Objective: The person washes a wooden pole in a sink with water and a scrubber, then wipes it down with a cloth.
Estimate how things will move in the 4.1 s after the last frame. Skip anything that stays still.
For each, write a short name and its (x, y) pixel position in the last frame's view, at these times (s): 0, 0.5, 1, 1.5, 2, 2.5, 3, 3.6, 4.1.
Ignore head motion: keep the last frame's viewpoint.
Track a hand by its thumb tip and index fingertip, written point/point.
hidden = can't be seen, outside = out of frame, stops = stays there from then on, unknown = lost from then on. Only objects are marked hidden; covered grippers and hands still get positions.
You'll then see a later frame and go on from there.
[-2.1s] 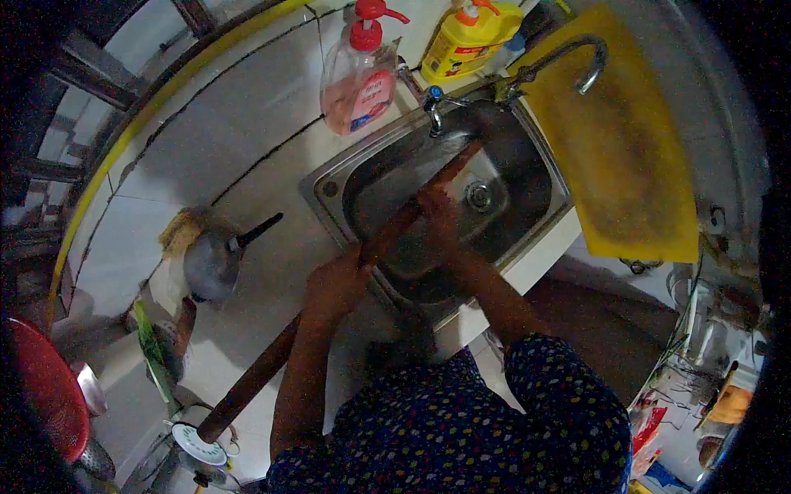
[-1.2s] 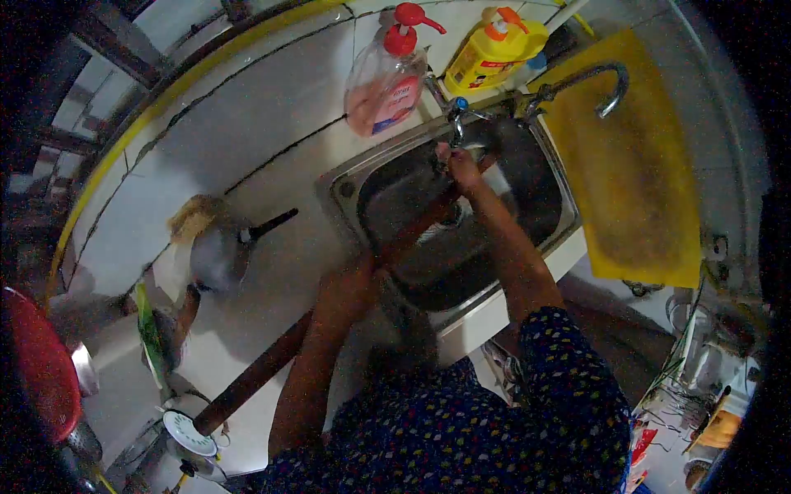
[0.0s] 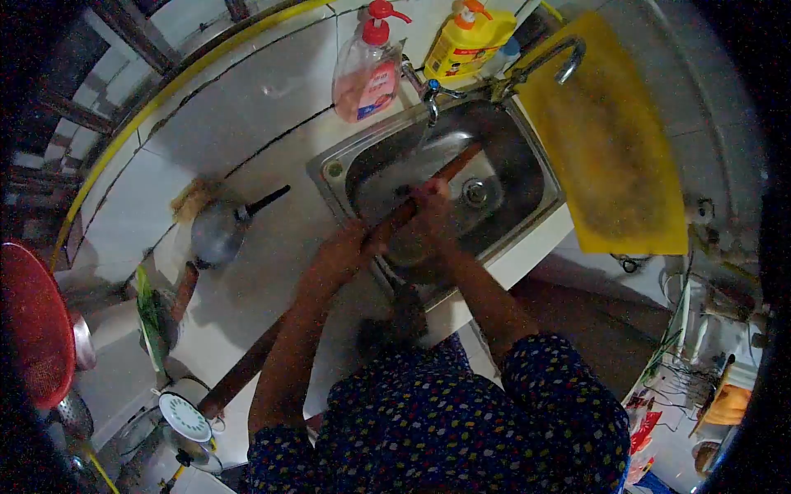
long wooden rolling pin: (356, 253) (353, 242) (352, 239) (346, 258) (368, 245) (369, 240) (365, 266) (354, 243) (354, 240)
steel wool scrubber: (410, 194) (399, 198) (424, 148) (398, 194) (447, 168) (459, 142) (450, 159) (435, 155) (441, 154)
left hand: (377, 244)/(361, 223) (366, 248)/(357, 228) (368, 247)/(356, 226) (350, 268)/(348, 240) (367, 269)/(373, 229) (360, 272)/(366, 233) (358, 318)/(358, 273) (344, 272)/(348, 238) (368, 248)/(353, 225)
right hand: (415, 186)/(414, 178) (406, 192)/(406, 184) (419, 133)/(418, 140) (397, 194)/(394, 194) (447, 157)/(444, 153) (457, 139)/(457, 138) (448, 153)/(451, 154) (430, 150)/(433, 151) (434, 149)/(435, 150)

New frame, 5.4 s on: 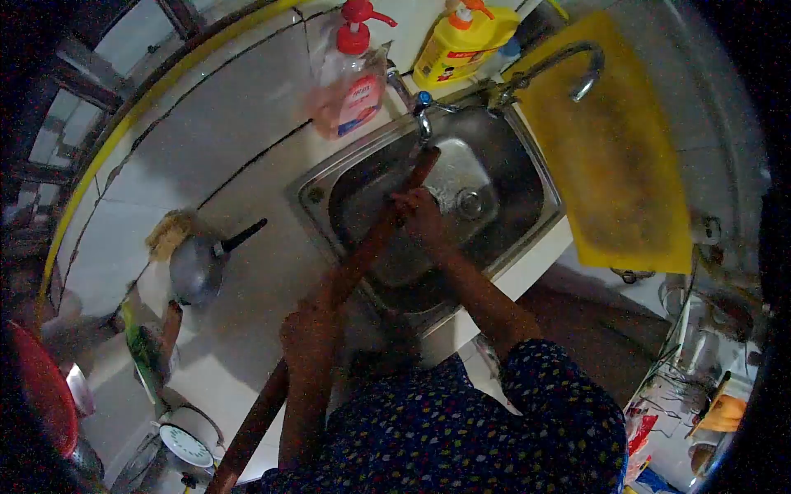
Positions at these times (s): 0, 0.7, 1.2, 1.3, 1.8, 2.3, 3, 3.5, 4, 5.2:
long wooden rolling pin: (329, 296) (345, 305) (345, 297) (347, 295) (340, 289) (336, 288) (343, 289) (354, 296) (356, 300) (366, 299)
steel wool scrubber: (399, 207) (426, 176) (435, 152) (419, 187) (426, 159) (384, 235) (415, 171) hidden hidden hidden
left hand: (343, 304)/(331, 280) (347, 328)/(332, 294) (347, 318)/(333, 291) (346, 319)/(333, 293) (340, 300)/(340, 281) (344, 305)/(330, 270) (350, 306)/(337, 274) (354, 318)/(344, 285) (337, 327)/(347, 306) (357, 331)/(361, 309)
right hand: (400, 204)/(397, 196) (424, 168)/(424, 164) (434, 146)/(434, 146) (413, 177)/(412, 172) (423, 152)/(424, 147) (384, 232)/(381, 219) (413, 169)/(413, 168) (426, 162)/(430, 155) (425, 145)/(419, 144) (407, 143)/(413, 142)

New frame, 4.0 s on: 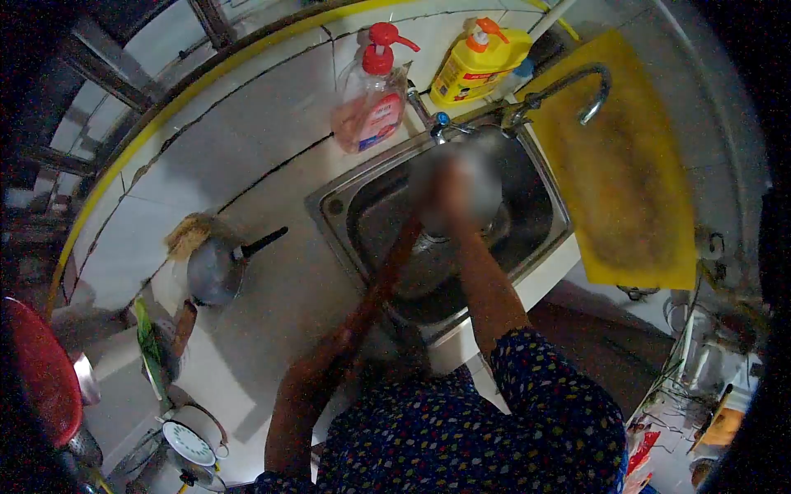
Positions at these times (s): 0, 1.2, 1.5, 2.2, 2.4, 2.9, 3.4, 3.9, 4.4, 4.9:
long wooden rolling pin: (370, 309) (380, 308) (389, 308) (453, 381) (478, 412) hidden (623, 193) (355, 318) (367, 307) (396, 301)
left hand: (352, 333)/(361, 314) (371, 337)/(375, 317) (385, 344)/(377, 317) (399, 464)/(386, 410) outside/(421, 434) (725, 346)/(749, 197) (565, 248)/(545, 207) (420, 286)/(412, 277) (427, 305)/(425, 301) (432, 216)/(438, 227)
right hand: (440, 162)/(434, 160) (422, 159)/(429, 159) (470, 182)/(478, 177) (585, 345)/(547, 257) (627, 417)/(584, 278) unknown

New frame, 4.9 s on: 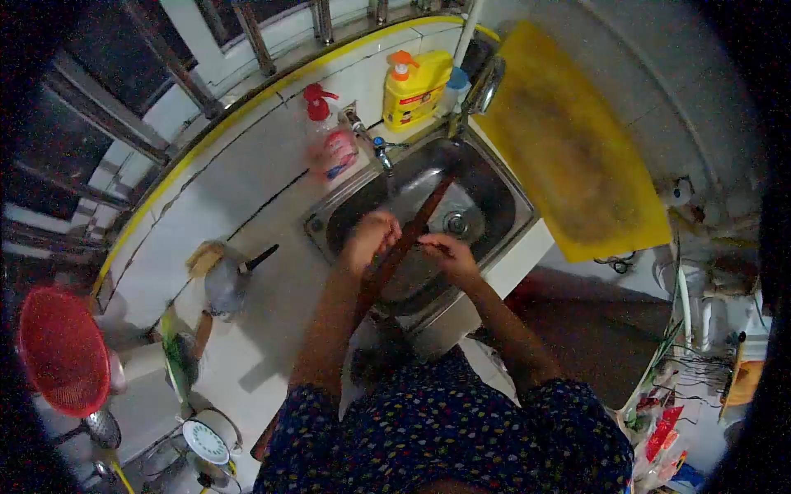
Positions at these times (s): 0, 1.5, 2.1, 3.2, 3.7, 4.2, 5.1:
long wooden rolling pin: (368, 294) (351, 290) (345, 295) (346, 294) (344, 294) (348, 296) (346, 302)
steel wool scrubber: hidden (431, 233) (405, 198) (404, 235) (405, 226) (419, 224) (411, 230)
left hand: (390, 221)/(396, 229) (361, 301)/(355, 275) (364, 304)/(356, 276) (364, 302)/(357, 278) (360, 304)/(356, 281) (364, 304)/(357, 278) (385, 176)/(392, 168)
right hand: (426, 248)/(420, 240) (434, 239)/(431, 234) (398, 194)/(396, 181) (404, 238)/(401, 228) (397, 213)/(392, 205) (417, 223)/(416, 212) (414, 225)/(411, 212)

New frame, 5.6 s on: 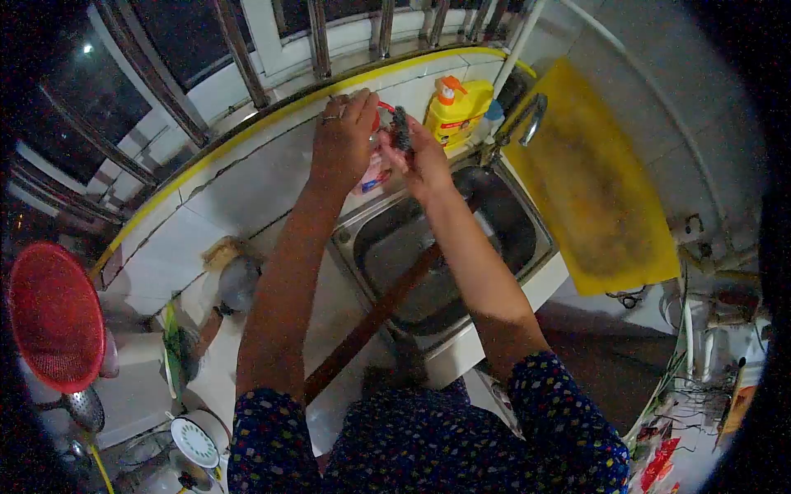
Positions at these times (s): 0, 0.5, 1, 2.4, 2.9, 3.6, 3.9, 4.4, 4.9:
long wooden rolling pin: (381, 311) (381, 311) (381, 311) (384, 363) (385, 370) (397, 367) (401, 371) (396, 360) (384, 364)
steel wool scrubber: (400, 130) (394, 122) (421, 160) (432, 294) (404, 345) (459, 271) (443, 294) (460, 263) (470, 265)
left hand: (373, 129)/(373, 96) (361, 127)/(373, 96) (365, 141)/(366, 106) (378, 394)/(370, 349) (389, 396)/(382, 352) (388, 397)/(396, 377) (411, 391)/(418, 369) (396, 369)/(389, 348) (381, 376)/(377, 356)
right hand: (406, 129)/(396, 115) (399, 121)/(387, 107) (430, 157)/(417, 143) (434, 297)/(428, 291) (403, 347)/(395, 339) (455, 277)/(452, 268) (446, 298)/(440, 286) (459, 263)/(458, 255) (468, 263)/(470, 253)

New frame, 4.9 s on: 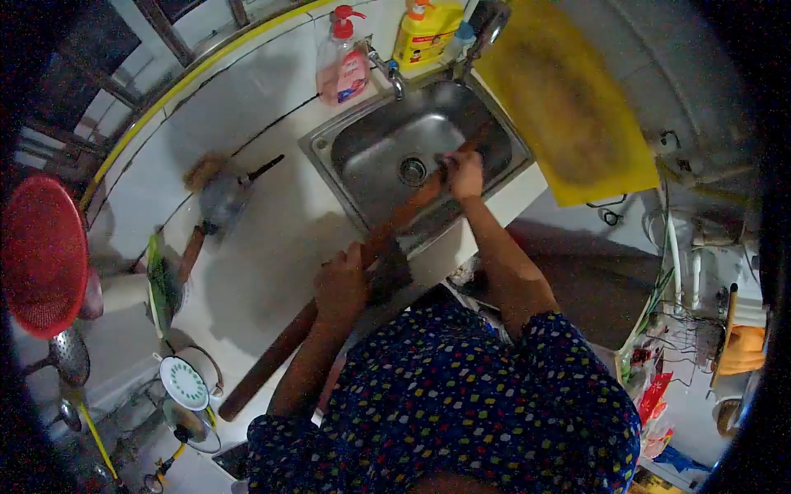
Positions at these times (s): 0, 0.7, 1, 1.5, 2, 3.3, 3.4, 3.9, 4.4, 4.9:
long wooden rolling pin: (365, 251) (381, 254) (380, 251) (383, 254) (373, 253) (365, 249) (366, 252) (372, 253) (382, 241) (390, 233)
steel wool scrubber: (446, 165) (438, 147) (385, 241) (388, 238) (413, 190) (399, 203) (426, 173) (429, 168) (416, 178) (443, 139)
left hand: (364, 271)/(358, 249) (388, 296)/(392, 276) (389, 288)/(391, 276) (381, 294)/(390, 277) (371, 275)/(359, 260) (362, 269)/(356, 257) (365, 266)/(358, 254) (391, 267)/(382, 258) (393, 261)/(386, 242) (383, 285)/(364, 264)
right hand: (445, 163)/(446, 154) (443, 145)/(446, 138) (387, 245)/(382, 236) (399, 221)/(396, 216) (411, 191)/(410, 185) (398, 203)/(395, 197) (422, 177)/(420, 170) (430, 155)/(426, 148) (419, 185)/(420, 175) (440, 137)/(444, 133)

